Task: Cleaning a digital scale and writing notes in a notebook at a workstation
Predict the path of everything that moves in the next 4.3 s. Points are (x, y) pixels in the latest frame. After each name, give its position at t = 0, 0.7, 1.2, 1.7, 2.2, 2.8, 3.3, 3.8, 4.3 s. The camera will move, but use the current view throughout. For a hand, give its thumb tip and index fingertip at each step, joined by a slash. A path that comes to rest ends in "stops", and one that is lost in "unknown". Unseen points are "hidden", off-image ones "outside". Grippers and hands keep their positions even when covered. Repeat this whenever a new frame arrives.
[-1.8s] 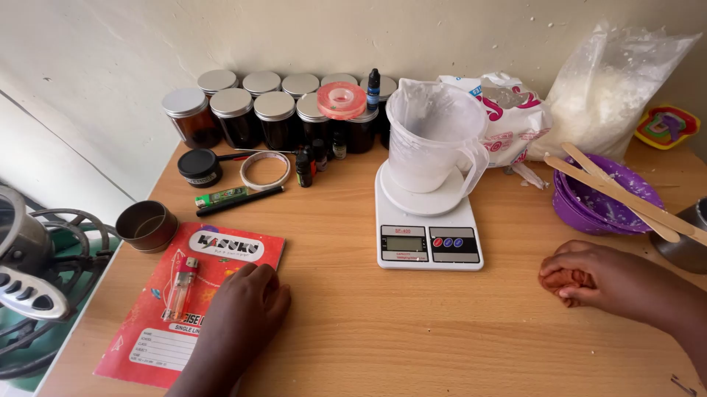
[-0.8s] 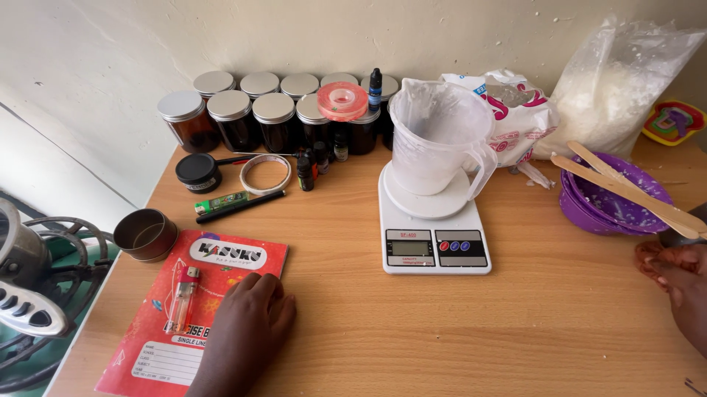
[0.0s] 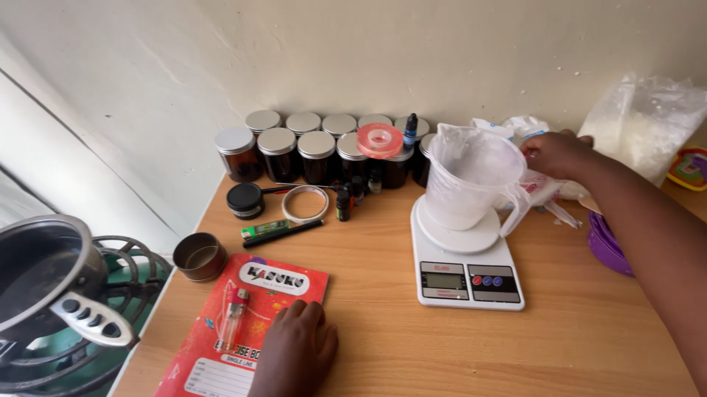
reddish-brown cloth: (672, 308) (646, 323) stops
white plastic napkin bag with pink and blue print: (528, 160) (288, 247) (346, 256) (345, 280) (347, 280) (343, 278) (336, 262) (233, 225) (362, 290)
white paper napkin: hidden hidden hidden hidden hidden hidden (388, 238) (393, 287) (376, 387)
left hand: (331, 326)/(319, 328) (231, 243)/(308, 231) (287, 288)/(317, 241) (304, 273)/(343, 263) (297, 269)/(344, 270) (291, 269)/(344, 263) (267, 257)/(320, 245) (173, 256)/(212, 219) (297, 277)/(333, 267)
right hand: (526, 154)/(521, 148) (347, 271)/(344, 258) (354, 268)/(346, 268) (336, 303)/(331, 305) (346, 304)/(342, 307) (342, 297)/(337, 306) (414, 226)/(411, 221) (402, 346)/(405, 328) (444, 253)/(421, 229)

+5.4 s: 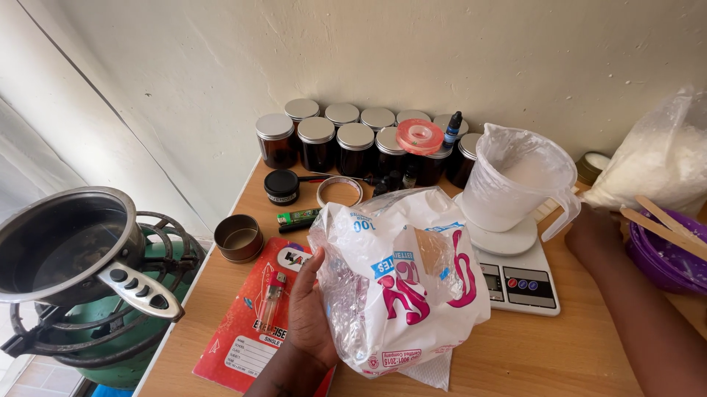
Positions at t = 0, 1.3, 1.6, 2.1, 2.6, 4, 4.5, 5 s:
white plastic napkin bag with pink and blue print: (400, 278) (390, 258) (407, 280) (375, 299) (370, 335) hidden outside outside
left hand: (322, 249)/(365, 240) (334, 259)/(349, 237) (388, 316)/(399, 263) (408, 317)/(343, 244) (358, 299)/(356, 289) (322, 268)/(373, 259) (328, 273)/(372, 264) (342, 277)/(372, 269)
right hand: (578, 231)/(572, 214) (434, 311)/(466, 198) (412, 272)/(419, 236) (402, 298)/(379, 305) (336, 379)/(350, 304) unknown

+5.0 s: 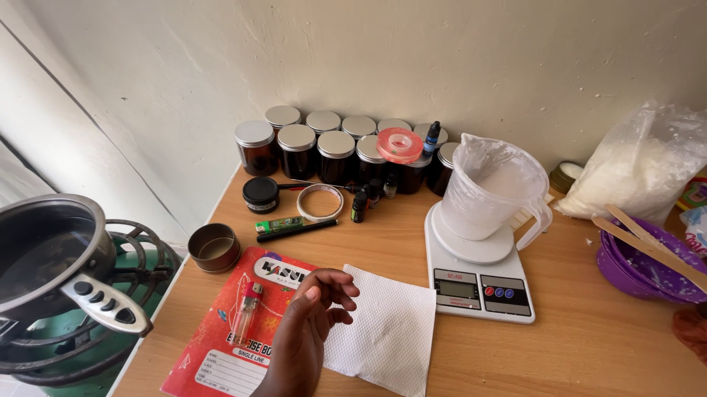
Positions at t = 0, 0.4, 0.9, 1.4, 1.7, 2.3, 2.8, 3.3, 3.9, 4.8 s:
white paper napkin: (383, 330) (383, 330) (388, 344) (526, 381) (546, 380) (530, 294) (521, 288) (536, 265) (434, 317) (388, 252)
white digital scale: (478, 272) (478, 272) (478, 272) (478, 272) (478, 272) (481, 275) (477, 275) (443, 279) (332, 305) (310, 307)
translucent plastic measuring jug: (492, 187) (492, 187) (492, 187) (492, 187) (492, 187) (494, 191) (496, 191) (454, 182) (333, 182) (304, 188)
left hand: (315, 293)/(348, 283) (323, 288)/(341, 286) (319, 287)/(340, 287) (329, 291)/(349, 291) (360, 289)/(377, 286) (457, 243)/(443, 227) (429, 236)/(434, 242) (388, 242)/(393, 232) (275, 255)/(284, 247) (255, 259)/(265, 253)
right hand: (671, 193)/(672, 191) (392, 325)/(384, 293) (378, 369)/(354, 327) outside/(500, 348) (511, 384)/(512, 337) (539, 270)/(522, 260) (536, 272)/(535, 286) (559, 248)/(535, 249) (349, 373)/(340, 332) (377, 271)/(365, 258)

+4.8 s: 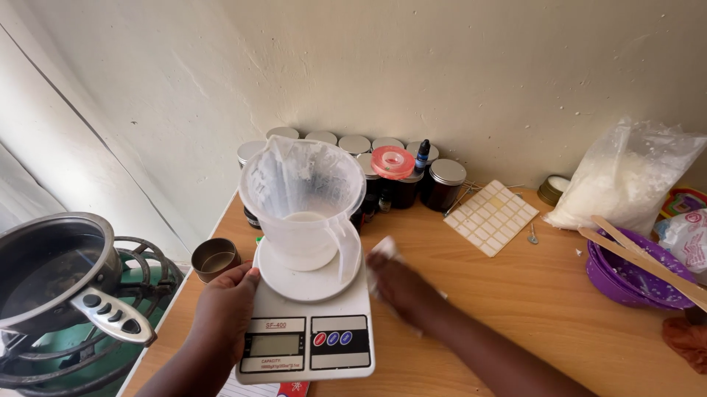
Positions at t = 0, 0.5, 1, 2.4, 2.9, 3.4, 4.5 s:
white paper napkin: (383, 262) (460, 332) (529, 375) (563, 377) (394, 394) stops
white digital scale: (308, 315) (369, 326) (387, 319) (361, 316) (362, 303) (368, 314) (361, 321)
translucent plastic measuring jug: (303, 203) (378, 219) (395, 221) (367, 213) (367, 207) (376, 216) (371, 225)
small scrap of tape and tissue: hidden hidden (446, 314) (446, 314) (446, 314) (441, 312) (466, 313)
left hand: (256, 270)/(266, 264) (318, 276)/(323, 270) (339, 274)/(349, 270) (312, 271)/(321, 265) (315, 261)/(324, 257) (320, 269)/(329, 265) (313, 278)/(321, 273)
right hand: (373, 281)/(361, 269) (452, 322)/(443, 302) (512, 387)/(509, 367) (567, 383)/(562, 364) (435, 341)/(437, 343) (451, 311)/(460, 321) (457, 316)/(459, 320)

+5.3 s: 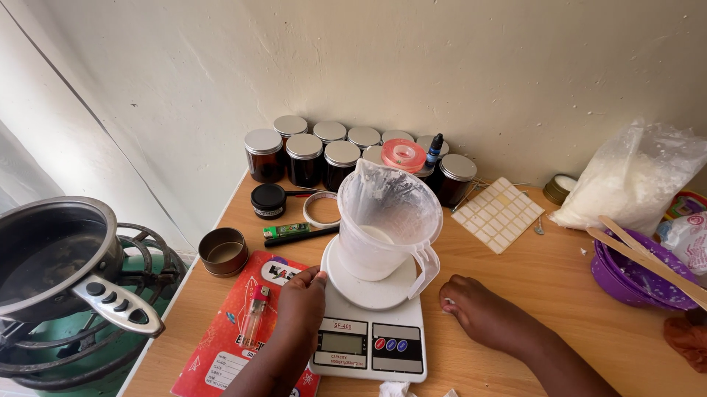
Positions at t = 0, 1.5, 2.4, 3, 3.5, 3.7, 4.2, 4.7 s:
white digital scale: (371, 319) (371, 322) (461, 301) (474, 280) stops
translucent plastic measuring jug: (386, 221) (389, 224) (477, 214) (481, 202) stops
small scrap of tape and tissue: (449, 302) hidden (623, 285) (589, 288) (391, 320) (390, 326) (397, 324) (397, 323)
left hand: (323, 273)/(330, 268) (322, 274)/(332, 269) (409, 259)/(415, 257) (427, 272)/(419, 243) (383, 325)/(385, 320) (381, 325)/(384, 327) (384, 314)/(384, 313) (391, 323)/(390, 323)
right hand: (452, 306)/(447, 313) (453, 309)/(449, 315) (631, 288)/(631, 293) (595, 298)/(592, 296) (410, 319)/(410, 318) (405, 322)/(405, 323) stops

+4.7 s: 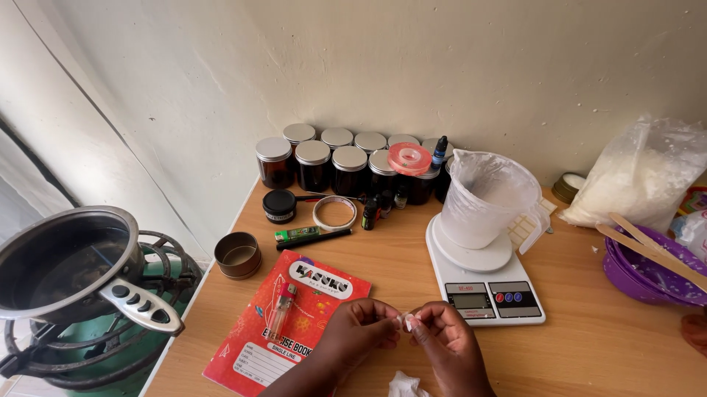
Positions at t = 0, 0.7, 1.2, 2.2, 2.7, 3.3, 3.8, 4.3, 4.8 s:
small scrap of tape and tissue: (407, 322) (405, 324) (402, 329) (404, 326) (403, 329) (397, 352) (397, 339) (402, 345) (411, 328)
left hand: (401, 322)/(399, 322) (401, 326)/(403, 325) (397, 327)/(398, 329) (401, 328)/(397, 332) (402, 334)/(398, 334) (398, 352)/(392, 361) (397, 339)/(404, 341) (399, 337)/(402, 341) (400, 333)/(418, 330)
right hand: (413, 323)/(418, 322) (403, 330)/(414, 327) (411, 323)/(411, 322) (409, 331)/(414, 327) (411, 332)/(413, 326) (401, 347)/(401, 346) (401, 342)/(402, 335) (402, 349)/(398, 334) (411, 332)/(405, 311)

